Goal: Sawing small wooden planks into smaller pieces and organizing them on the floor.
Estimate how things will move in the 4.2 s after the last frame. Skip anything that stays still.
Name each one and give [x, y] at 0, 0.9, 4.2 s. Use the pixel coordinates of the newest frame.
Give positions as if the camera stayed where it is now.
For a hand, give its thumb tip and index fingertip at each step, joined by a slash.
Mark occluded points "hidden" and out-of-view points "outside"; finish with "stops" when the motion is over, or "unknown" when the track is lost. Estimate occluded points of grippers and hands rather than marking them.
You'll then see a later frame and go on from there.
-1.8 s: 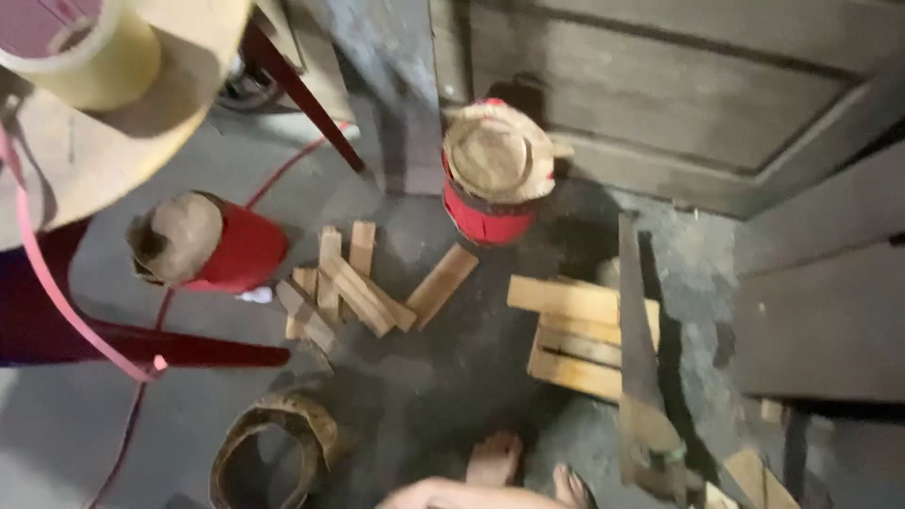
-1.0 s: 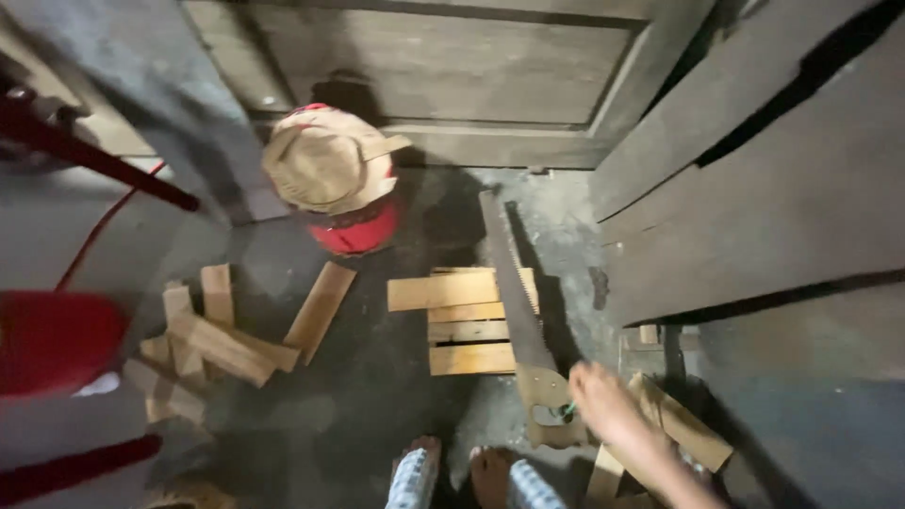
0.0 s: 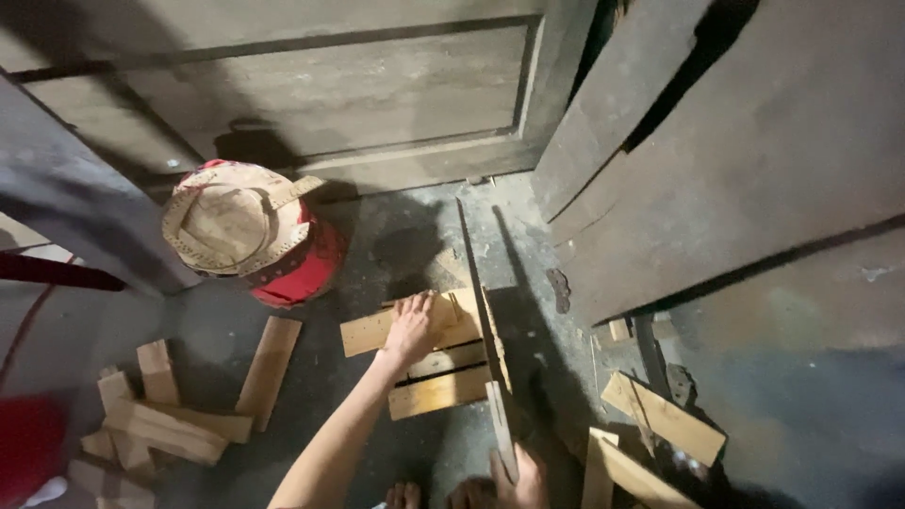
hand saw: [486, 339] [466, 357] [505, 394]
right hand: [492, 457]/[500, 459] [484, 458]/[487, 462] [521, 478]/[521, 489]

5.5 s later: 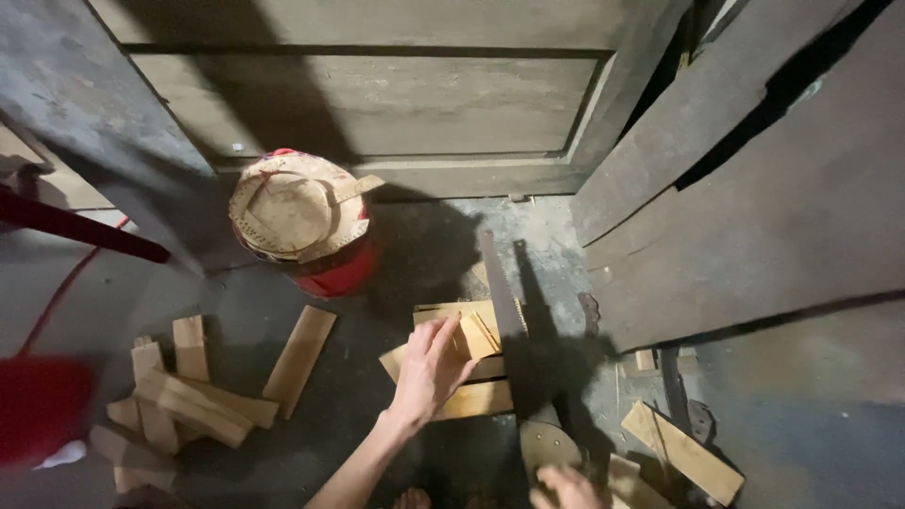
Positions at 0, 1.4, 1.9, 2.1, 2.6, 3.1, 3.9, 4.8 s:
wide yellowish wooden plank: [440, 348] [371, 381] [383, 372] [406, 404] [395, 422] [345, 410] [358, 395] [358, 399]
left hand: [474, 363]/[457, 315] [363, 423]/[363, 393] [375, 402]/[384, 385] [383, 427]/[410, 414] [362, 429]/[398, 432] [333, 408]/[367, 420] [364, 433]/[356, 428] [215, 417]/[205, 425]
right hand: [532, 492]/[537, 475] [455, 375]/[442, 377] [468, 384]/[457, 384] [489, 361]/[474, 349] [471, 354]/[447, 355] [467, 376]/[452, 378] [448, 424]/[434, 428] [449, 427]/[437, 434]

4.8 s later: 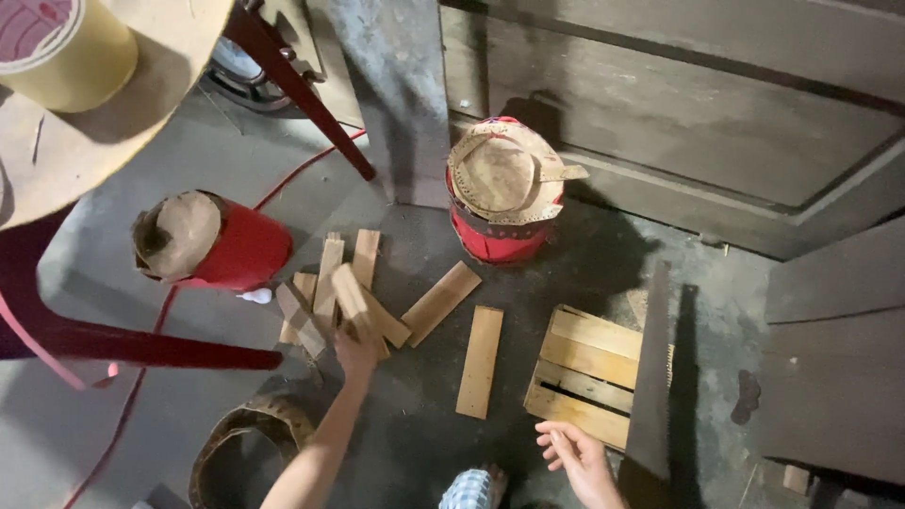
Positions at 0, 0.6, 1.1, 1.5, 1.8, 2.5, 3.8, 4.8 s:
ridged wooden plank: [356, 305] [442, 301] [439, 314] stops
narrow wooden plank: [385, 321] [385, 321] [371, 308] [355, 308] [357, 290] [370, 291] [527, 292] [624, 393]
brownish wooden plank: [365, 263] [365, 263] [365, 263] [365, 263] [365, 263] [371, 267] [534, 301] [593, 400]
left hand: [361, 321]/[350, 323] [440, 337]/[423, 311] [401, 316]/[363, 330] [384, 332]/[348, 333] [381, 320]/[347, 306] [384, 288]/[345, 265] [523, 311]/[520, 291] [590, 375]/[602, 395]
right hand: [553, 433]/[538, 432] [554, 433]/[536, 434] [553, 434]/[536, 434] [554, 435]/[539, 433] [553, 435]/[537, 432] [548, 437]/[533, 440] [552, 441]/[535, 439] [641, 378]/[629, 381]

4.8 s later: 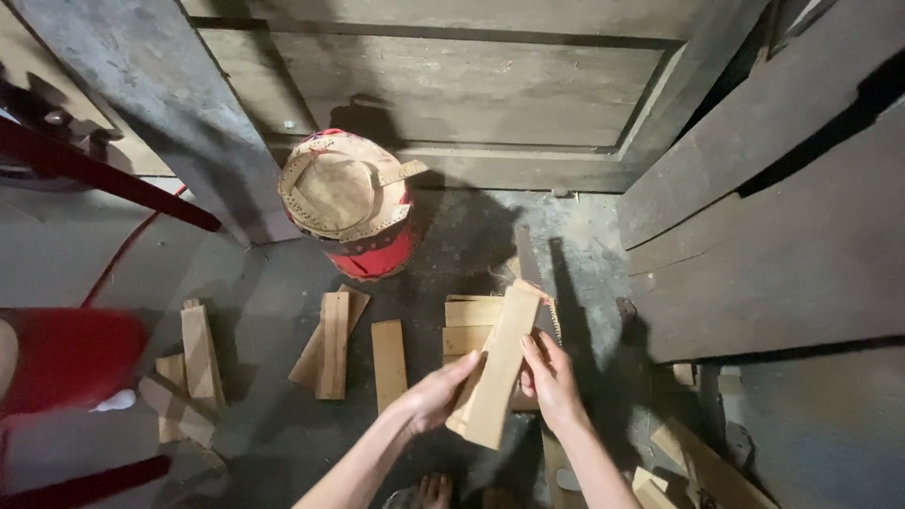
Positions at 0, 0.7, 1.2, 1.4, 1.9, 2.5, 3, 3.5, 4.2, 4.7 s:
wide yellowish wooden plank: [389, 368] [389, 368] [389, 368] [389, 368] [389, 368] [394, 381] [388, 371] [380, 356] [385, 343] [379, 351]
narrow wooden plank: [502, 365] [361, 383] [389, 376] [388, 376] [280, 400] [279, 416] stops
brownish wooden plank: [478, 382] [356, 381] [380, 371] [377, 369] [377, 383] [385, 387] [382, 374] [377, 364] [385, 360] [377, 359]
left hand: [478, 356]/[500, 368] [362, 394]/[382, 411] [398, 409]/[373, 385] [405, 401]/[372, 384] [305, 428]/[276, 420] [407, 360]/[368, 336] [403, 372]/[374, 336] [409, 362]/[382, 338] [420, 347]/[386, 339] [412, 348]/[385, 340]
right hand: [524, 341]/[516, 348] [478, 392]/[468, 378] [454, 431]/[441, 429] [454, 438]/[442, 433] [458, 438]/[445, 436] [453, 446]/[441, 444] stops

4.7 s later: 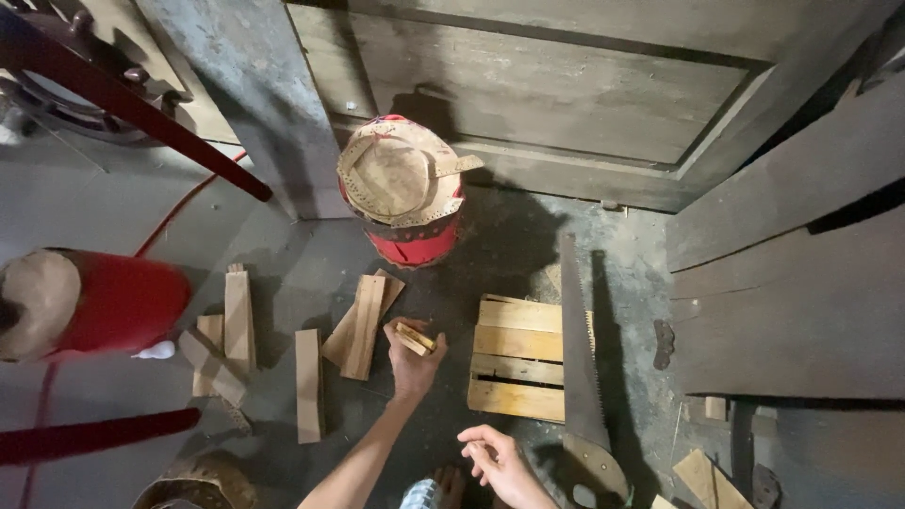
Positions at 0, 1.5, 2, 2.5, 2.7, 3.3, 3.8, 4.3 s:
wide yellowish wooden plank: [417, 336] [489, 400] [502, 396] [500, 374] [516, 359] [515, 362] [522, 350] [526, 327]
brownish wooden plank: [410, 344] [465, 388] [472, 386] [461, 379] [459, 367] [486, 374] [491, 367] [508, 349]
left hand: [442, 338]/[417, 327] [488, 392]/[482, 364] [471, 344]/[477, 323] [453, 324]/[457, 318] [438, 313]/[434, 310] [473, 308]/[494, 301] [487, 302]/[503, 288] [514, 290]/[510, 284]
right hand: [471, 445]/[459, 442] [504, 410]/[480, 416] [506, 423]/[478, 424] [520, 396]/[525, 405] [539, 385]/[511, 383] [531, 392]/[537, 381] [530, 379]/[523, 396] [528, 356]/[530, 372]

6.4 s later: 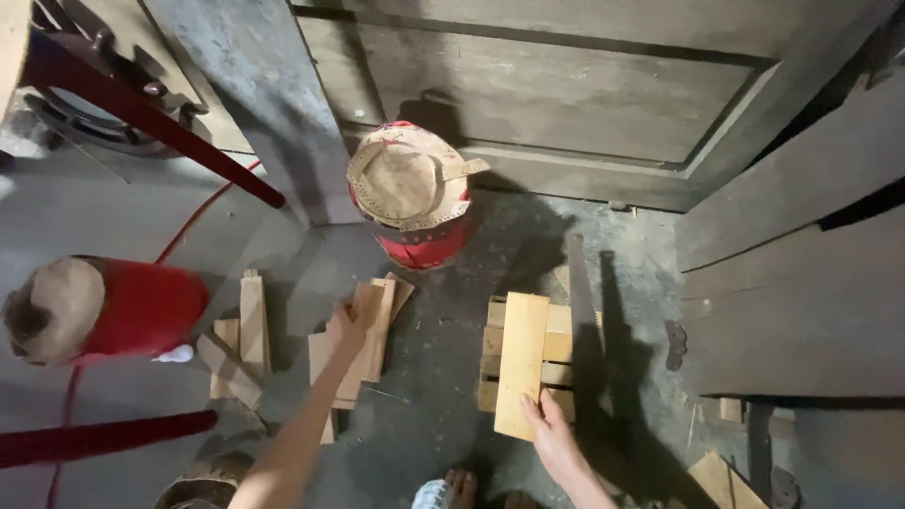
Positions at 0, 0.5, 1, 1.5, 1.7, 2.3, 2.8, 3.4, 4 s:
hand saw: [588, 365] [588, 365] [588, 365] [596, 388] [591, 384] [601, 384] [600, 369] [590, 356] [616, 390]
wide yellowish wooden plank: [520, 366] [515, 379] [512, 351] [489, 330] [494, 324] stops
left hand: [362, 304]/[351, 306] [363, 301]/[352, 291] [522, 368]/[509, 329] [506, 330]/[507, 298] [517, 343]/[514, 298] [532, 335]/[534, 299] [529, 332]/[532, 299] [531, 338]/[533, 304] [525, 331]/[531, 301]
right hand: [525, 398]/[518, 386] [519, 409]/[516, 392] [537, 425]/[550, 398] [592, 501]/[590, 503] [598, 456]/[594, 456] [572, 466]/[578, 472] [575, 466]/[572, 475] [569, 437]/[573, 462] [588, 469]/[584, 461]

